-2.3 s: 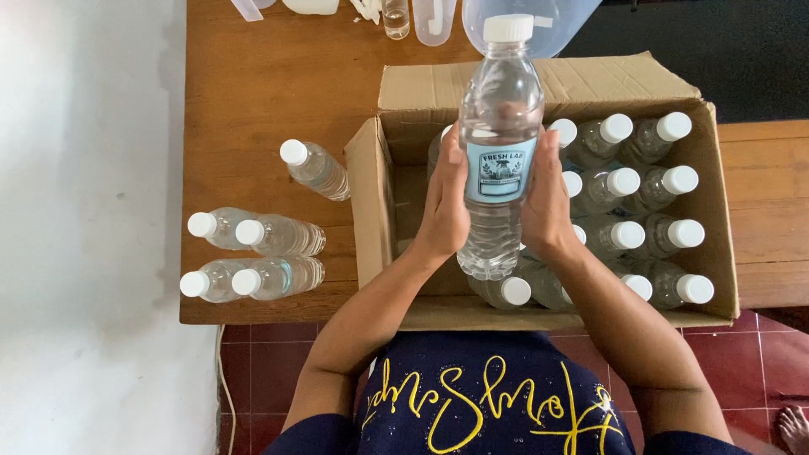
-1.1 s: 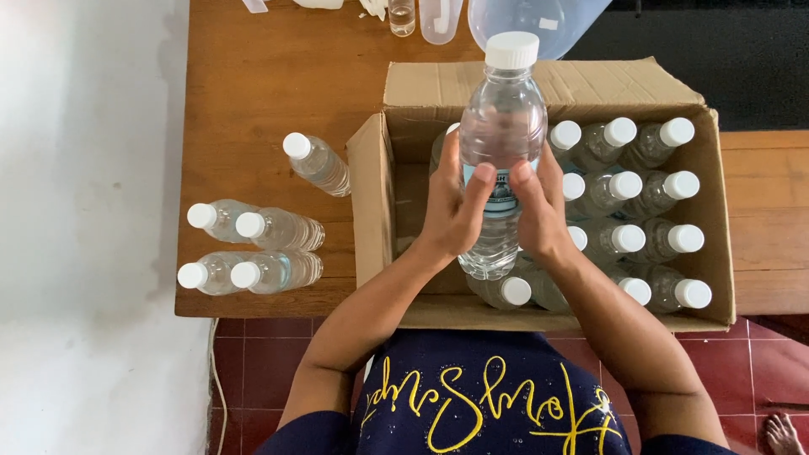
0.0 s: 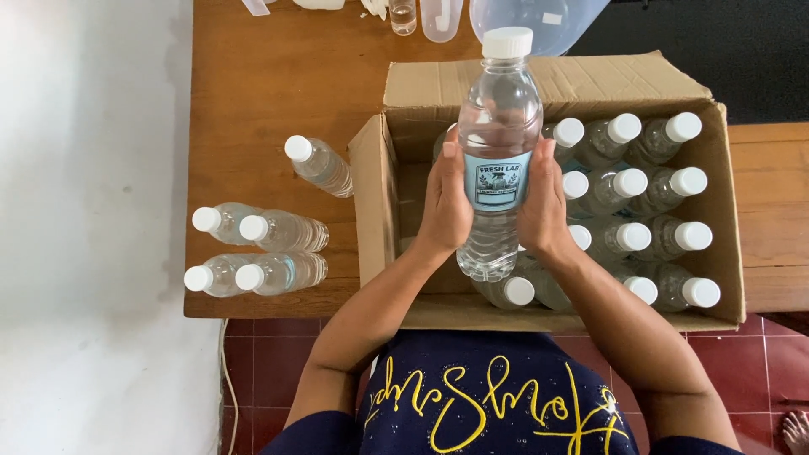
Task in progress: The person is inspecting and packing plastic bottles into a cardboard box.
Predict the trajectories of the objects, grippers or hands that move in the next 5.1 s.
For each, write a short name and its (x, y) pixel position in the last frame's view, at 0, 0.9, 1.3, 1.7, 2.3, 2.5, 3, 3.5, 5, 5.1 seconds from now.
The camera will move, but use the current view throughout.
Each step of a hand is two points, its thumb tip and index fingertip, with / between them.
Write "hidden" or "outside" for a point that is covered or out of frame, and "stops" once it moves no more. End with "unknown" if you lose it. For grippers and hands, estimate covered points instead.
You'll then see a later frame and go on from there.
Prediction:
left hand: (454, 151)/(488, 111) (464, 145)/(477, 97) (485, 153)/(465, 94) (463, 148)/(466, 93) (483, 152)/(470, 96) (466, 147)/(472, 98) (473, 147)/(467, 97) (505, 163)/(464, 94) (500, 177)/(489, 119) (467, 164)/(487, 117)
right hand: (550, 152)/(503, 128) (564, 144)/(510, 110) (531, 142)/(507, 120) (559, 143)/(515, 115) (553, 140)/(509, 147) (564, 143)/(523, 130) (532, 142)/(526, 102) (509, 153)/(522, 105) (526, 163)/(494, 132) (549, 161)/(502, 143)

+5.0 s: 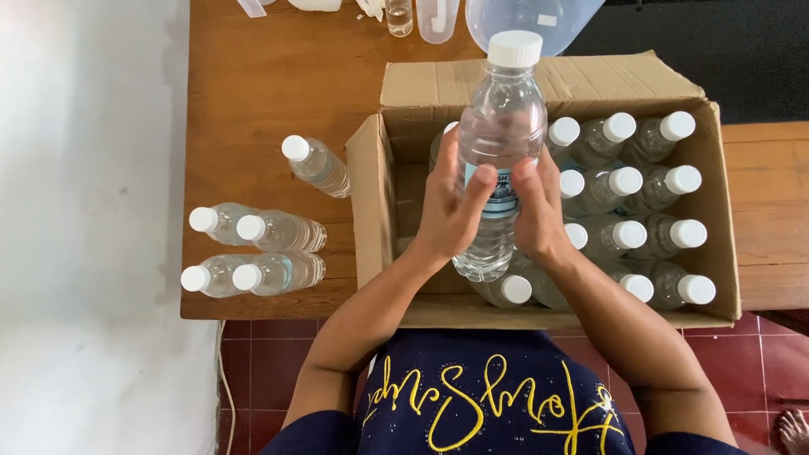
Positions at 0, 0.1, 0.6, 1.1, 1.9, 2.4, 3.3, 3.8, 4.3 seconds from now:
clear plastic bottle with white cap and blue label: (497, 164) (499, 163) (462, 181) (461, 228) (433, 234) (418, 230) (418, 244) (418, 244) hidden
clear plastic bottle with white cap and blue label: (319, 168) (319, 168) (319, 168) (319, 168) (319, 168) (319, 168) (233, 179) (185, 152) (299, 183)
left hand: (494, 173)/(483, 115) (461, 160)/(480, 113) (463, 216)/(444, 130) (470, 270)/(453, 191) (446, 260)/(427, 193) (433, 251)/(418, 199) (319, 181)/(269, 171) (325, 132)/(229, 125) (417, 206)/(396, 107)
right hand: (520, 159)/(488, 128) (544, 156)/(496, 139) (555, 171)/(480, 124) (463, 233)/(474, 199) (441, 246)/(461, 221) (435, 237)/(447, 217) (279, 159)/(275, 130) (254, 116)/(239, 90) (329, 36)/outside

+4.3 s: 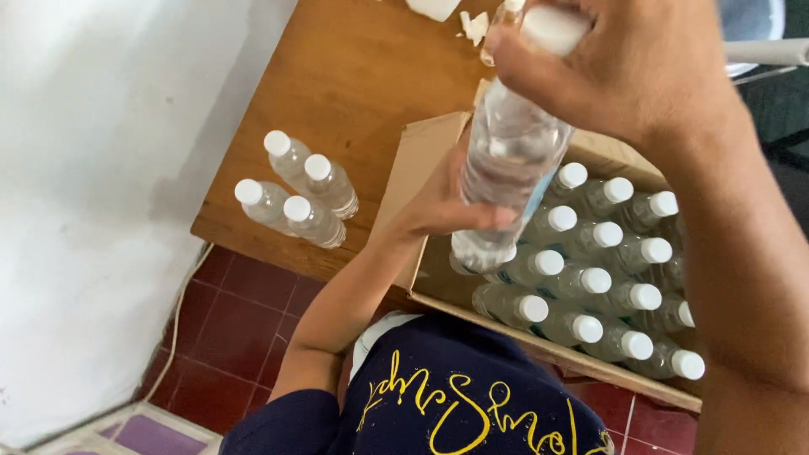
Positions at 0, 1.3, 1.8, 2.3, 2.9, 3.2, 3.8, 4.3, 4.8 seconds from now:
clear plastic bottle with white cap and blue label: (512, 152) (552, 214) (549, 229) (558, 234) (556, 197) (568, 221) (566, 204) (562, 252) (565, 201)
left hand: (507, 219)/(526, 124) (577, 231)/(580, 188) (566, 208)/(593, 225) (566, 226)/(611, 227) (609, 219)/(578, 161) (579, 204)/(626, 210) (616, 228)/(579, 165) (549, 211)/(656, 253) (613, 232)/(572, 156)
right hand: (509, 39)/(532, 1) (633, 99)/(634, 105) (631, 102)/(621, 122) (637, 95)/(633, 117) (640, 90)/(645, 97) (654, 79)/(652, 103) (650, 103)/(647, 115) (688, 115)/(676, 127) (653, 111)/(660, 115)

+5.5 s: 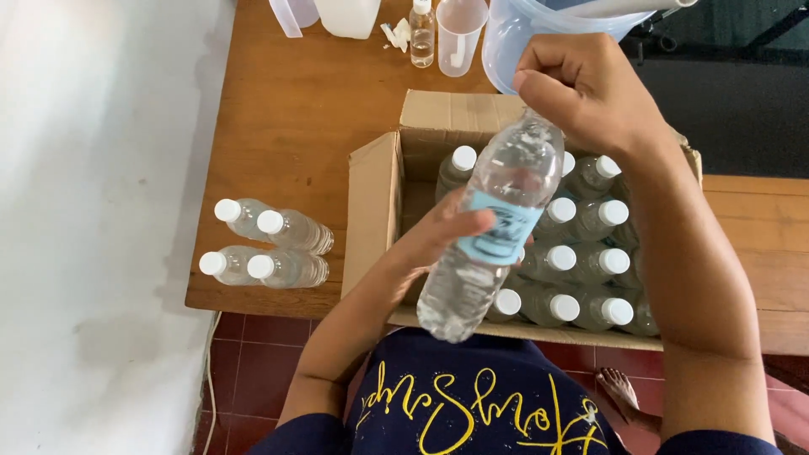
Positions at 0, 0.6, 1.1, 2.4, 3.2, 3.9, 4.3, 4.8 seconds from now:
clear plastic bottle with white cap and blue label: (496, 217) (499, 228) (500, 231) (493, 183) stops
left hand: (490, 224)/(521, 196) (485, 244)/(513, 200) (491, 265)/(516, 192) (505, 201)/(487, 139) (473, 182)/(475, 136) (479, 186)/(466, 134) (473, 188)/(463, 145) (448, 177)/(467, 137)
right hand: (527, 88)/(526, 105) (537, 102)/(542, 111) (542, 132)/(548, 133) (557, 176)/(508, 142) (536, 193)/(509, 156) (509, 192)/(498, 152) (508, 192)/(491, 166) (529, 183)/(494, 160)

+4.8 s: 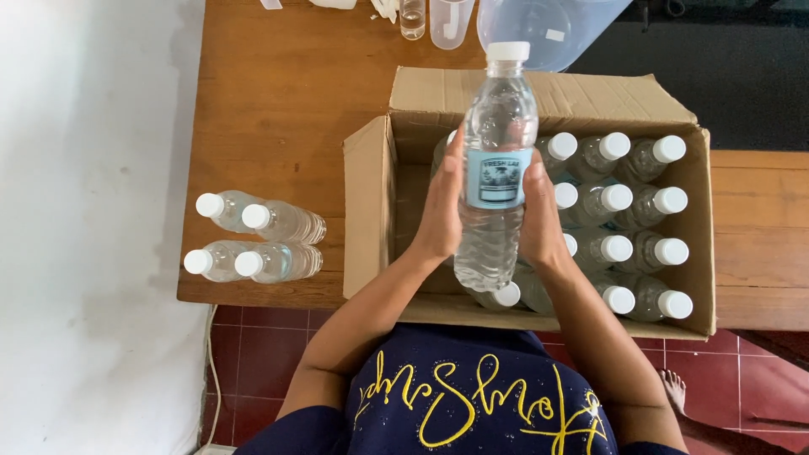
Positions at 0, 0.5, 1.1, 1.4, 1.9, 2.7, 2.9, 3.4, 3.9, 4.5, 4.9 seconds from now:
clear plastic bottle with white cap and blue label: (497, 172) (499, 174) (503, 164) (497, 164) (499, 168) (502, 170) (502, 174) (503, 173) (503, 178) (503, 182) (504, 191)
left hand: (451, 162)/(469, 117) (488, 175)/(473, 119) (498, 186)/(454, 115) (482, 183)/(459, 118) (460, 178)/(468, 129) (459, 175)/(472, 121) (475, 189)/(486, 128) (467, 180)/(482, 134) (505, 203)/(489, 142) (457, 193)/(495, 142) (493, 220)/(492, 161)
right hand: (536, 167)/(499, 142) (518, 173)/(507, 138) (501, 195)/(509, 125) (520, 175)/(514, 130) (546, 179)/(516, 131) (551, 179)/(511, 126) (519, 201)/(513, 135) (526, 187)/(514, 140) (502, 199)/(508, 142) (542, 195)/(511, 137) (524, 209)/(507, 154)

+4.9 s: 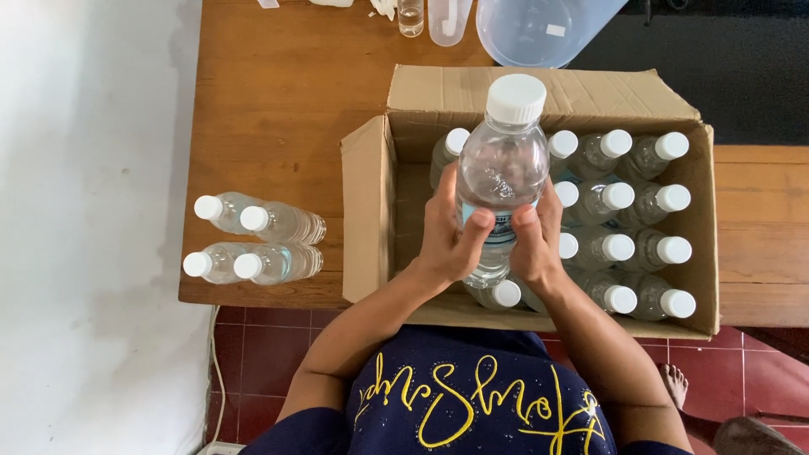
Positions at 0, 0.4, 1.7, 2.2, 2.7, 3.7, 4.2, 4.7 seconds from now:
clear plastic bottle with white cap and blue label: (501, 190) (498, 187) (496, 178) (494, 179) (499, 177) (500, 173) (506, 190) (516, 189)
left hand: (489, 219)/(489, 160) (443, 185)/(493, 149) (469, 180)/(466, 129) (503, 188)/(470, 115) (456, 167)/(469, 120) (473, 183)/(463, 117) (495, 221)/(476, 142) (519, 258)/(481, 136)
right hand: (521, 209)/(504, 152) (555, 186)/(511, 141) (532, 178)/(508, 133) (507, 189)/(498, 136) (544, 178)/(515, 146) (544, 172)/(516, 141) (536, 206)/(503, 164) (525, 227)/(576, 189)

